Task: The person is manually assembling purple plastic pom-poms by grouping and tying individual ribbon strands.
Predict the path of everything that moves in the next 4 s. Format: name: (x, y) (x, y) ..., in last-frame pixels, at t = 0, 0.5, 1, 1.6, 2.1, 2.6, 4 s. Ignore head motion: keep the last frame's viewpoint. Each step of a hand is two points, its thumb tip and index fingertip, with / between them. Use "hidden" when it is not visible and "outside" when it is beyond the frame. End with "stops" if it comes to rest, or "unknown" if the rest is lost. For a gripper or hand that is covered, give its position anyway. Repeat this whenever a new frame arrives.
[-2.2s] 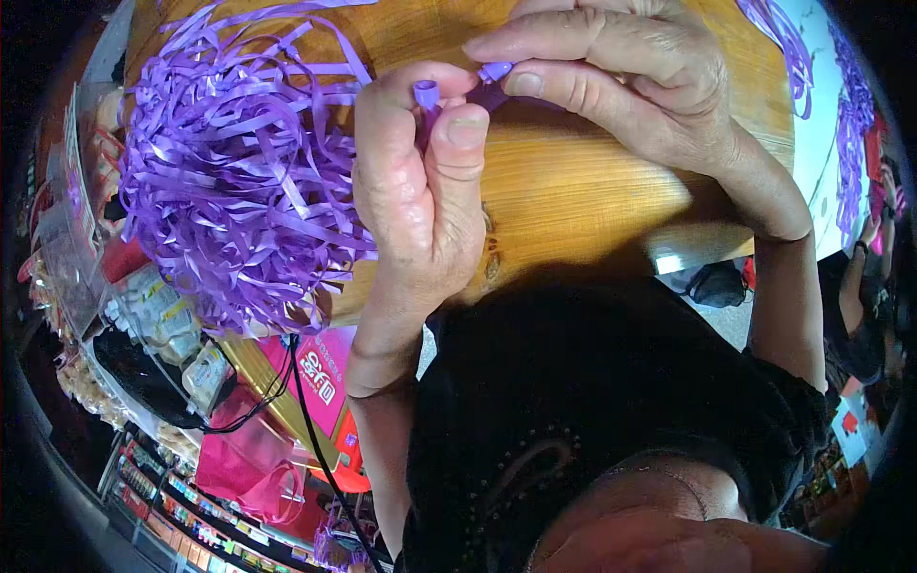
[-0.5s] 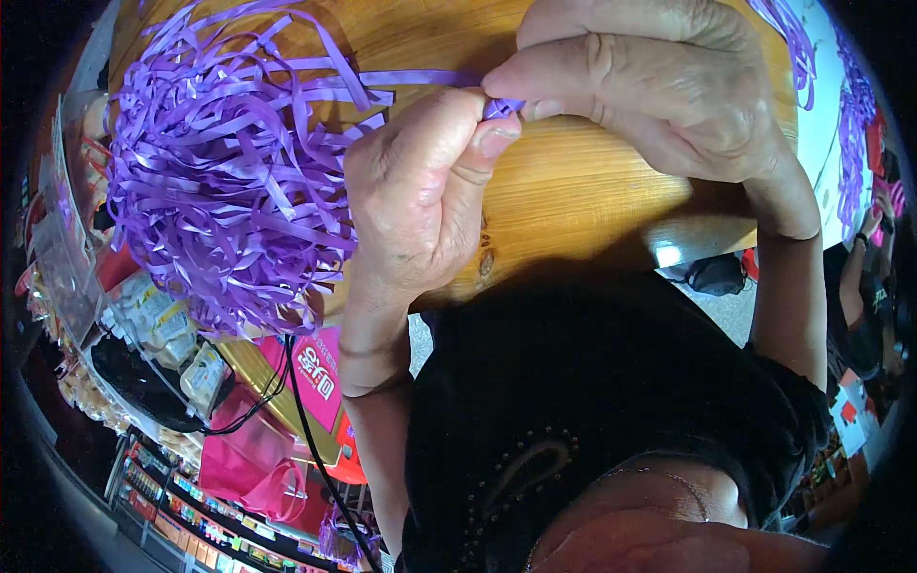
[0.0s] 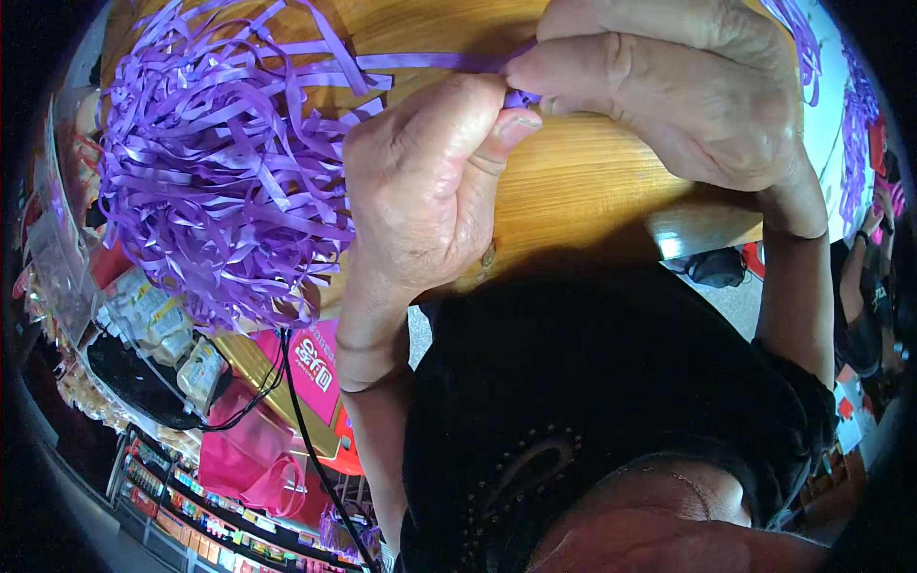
purple ribbon strand: (519, 97) (553, 100) (548, 127) (510, 64) (499, 79) (778, 2) hidden
left hand: (541, 111)/(511, 106) (551, 117)/(527, 101) (551, 145)/(523, 133) (515, 101)/(477, 91) (495, 90)/(458, 39) (493, 86)/(488, 64) (575, 137)/(560, 105)
right hand: (577, 109)/(558, 67) (593, 126)/(581, 77) (580, 142)/(580, 111) (586, 124)/(515, 67) (573, 100)/(552, 66) unknown

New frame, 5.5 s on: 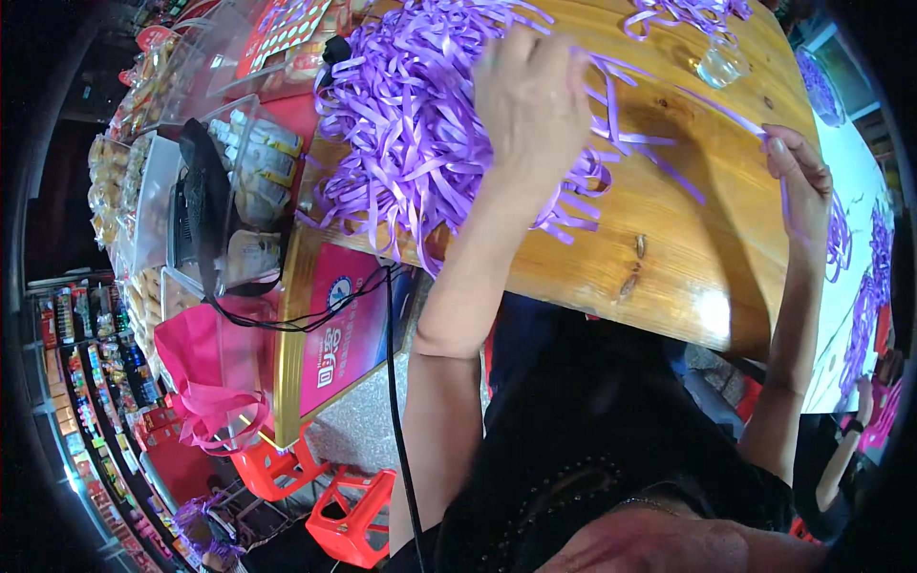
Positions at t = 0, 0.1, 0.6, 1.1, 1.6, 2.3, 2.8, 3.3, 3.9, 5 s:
purple ribbon strand: (709, 105) (675, 113) (698, 122) (696, 137) (683, 129) (699, 143) (683, 136) (675, 135) (687, 128) (686, 144)
left hand: (593, 72)/(584, 58) (600, 78)/(585, 42) (678, 123)/(669, 115) (693, 145)/(694, 146) (677, 136)/(673, 129) (686, 138)/(690, 143) (677, 141)/(678, 140) (661, 131)/(658, 127) (681, 141)/(678, 128) (683, 146)/(682, 139)
right hand: (771, 144)/(762, 126) (735, 142)/(726, 129) (732, 142)/(729, 127) (704, 151)/(703, 138) (713, 135)/(713, 122) (711, 147)/(712, 140) (712, 171)/(710, 144) (710, 151)/(708, 146) (699, 150)/(693, 128) (699, 159)/(692, 145)

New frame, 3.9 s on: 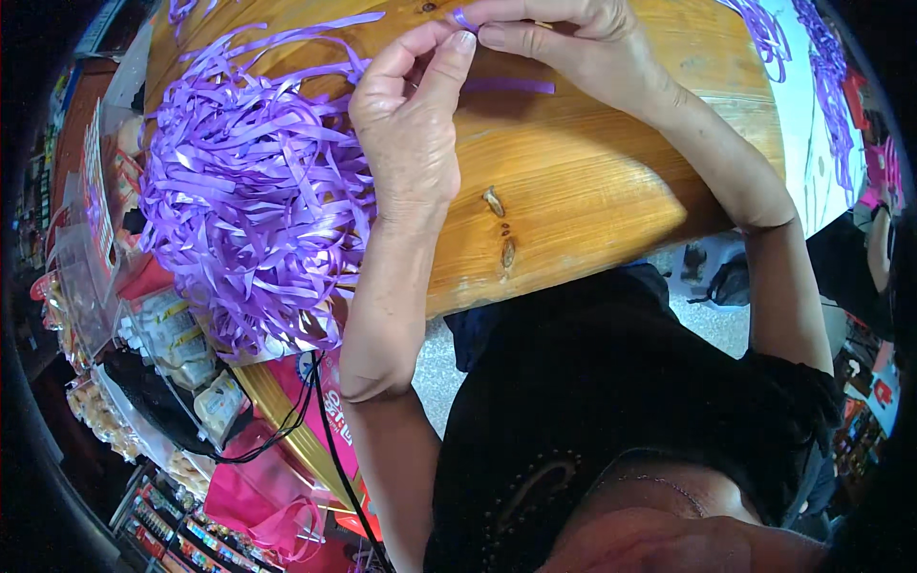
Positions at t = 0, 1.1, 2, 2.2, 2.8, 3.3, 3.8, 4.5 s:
purple ribbon strand: (463, 21) (474, 45) (482, 52) (475, 49) (471, 39) (468, 38) (466, 42) (488, 42)
left hand: (468, 43)/(458, 27) (470, 50)/(469, 38) (476, 45)/(472, 45) (476, 51)/(471, 49) (471, 53)/(465, 44) (459, 48)/(463, 38) (452, 49)/(457, 43) (483, 52)/(478, 40)
right hand: (499, 38)/(466, 18) (504, 52)/(483, 40) (523, 45)/(507, 33) (514, 42)/(515, 32) (508, 40)/(511, 36) (502, 31)/(490, 36) (500, 52)/(501, 32) (521, 33)/(520, 35)

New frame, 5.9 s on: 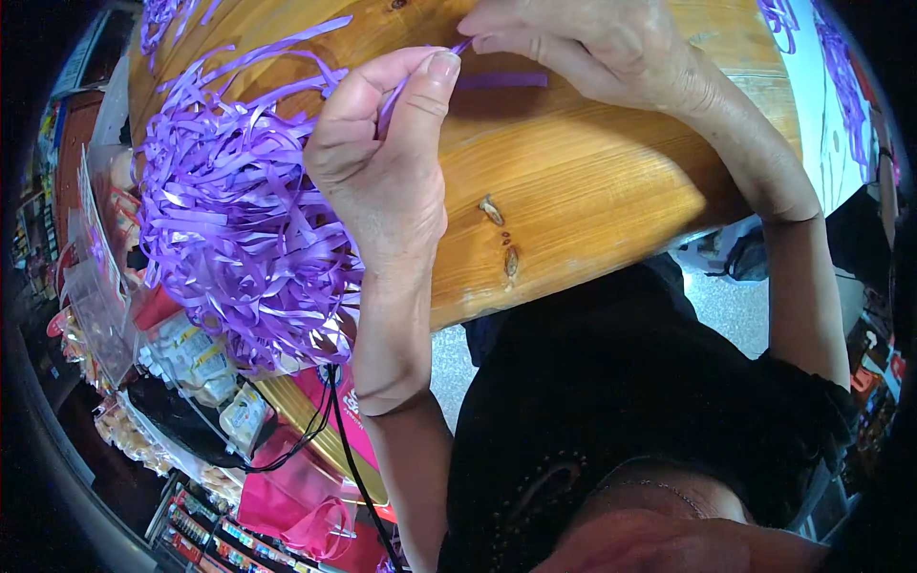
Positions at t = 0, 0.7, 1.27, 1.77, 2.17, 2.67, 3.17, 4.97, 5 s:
purple ribbon strand: (456, 50) (433, 38) (435, 144) (525, 42) (650, 119) (555, 46) (601, 27) (586, 29) (593, 30)
left hand: (442, 66)/(428, 53) (412, 58)/(409, 48) (76, 251)/(86, 189) (164, 236)/(146, 245) (557, 36)/(532, 9) (353, 93)/(335, 65) (576, 44)/(569, 41) (595, 52)/(577, 38) (598, 52)/(580, 39)
right hand: (512, 44)/(503, 31) (482, 96)/(427, 28) (561, 122)/(516, 110) (619, 18)/(590, 10) (610, 20)/(571, 5) (626, 23)/(600, 9) (651, 41)/(647, 5) (624, 47)/(618, 19) (621, 41)/(622, 19)

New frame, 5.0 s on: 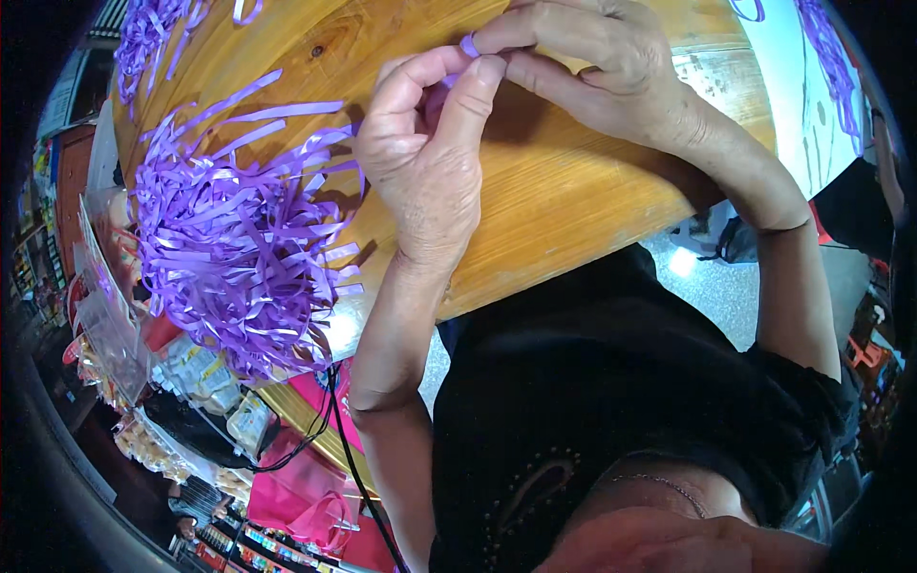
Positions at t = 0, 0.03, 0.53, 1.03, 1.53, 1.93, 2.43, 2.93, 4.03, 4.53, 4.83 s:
purple ribbon strand: (470, 47) (475, 47) (476, 52) (476, 73) (500, 82) (477, 67) (473, 66) (464, 58) (484, 68) (490, 65) (483, 68)
left hand: (489, 67)/(471, 55) (491, 66)/(473, 56) (477, 72)/(468, 57) (483, 78)/(476, 64) (501, 88)/(499, 81) (487, 79)/(475, 66) (477, 79)/(466, 68) (458, 77)/(456, 62) (492, 88)/(478, 64) (477, 88)/(469, 68) (463, 80)/(461, 69)
right hand: (512, 57)/(488, 32) (504, 52)/(487, 33) (519, 67)/(467, 43) (520, 71)/(482, 52) (526, 73)/(507, 45) (528, 79)/(526, 45) (521, 63)/(515, 68) (512, 61)/(500, 55) (532, 68)/(536, 57) (538, 64)/(534, 52) (530, 61)/(508, 30)

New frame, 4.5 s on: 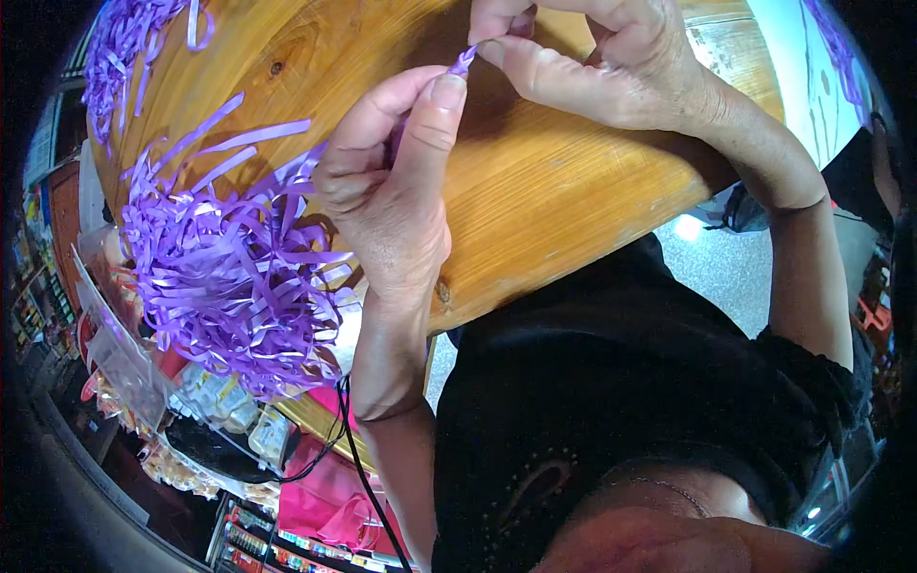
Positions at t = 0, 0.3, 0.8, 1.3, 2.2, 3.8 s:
purple ribbon strand: (460, 66) (454, 68) (458, 77) (437, 75) (340, 149) (366, 98)
left hand: (449, 92)/(438, 71) (432, 86)/(429, 71) (444, 95)/(435, 86) (423, 97)/(419, 88) (335, 207)/(320, 188) (204, 403)/(192, 381)
right hand: (516, 60)/(510, 46) (505, 60)/(474, 24) (532, 71)/(520, 45) (502, 96)/(454, 41) unknown

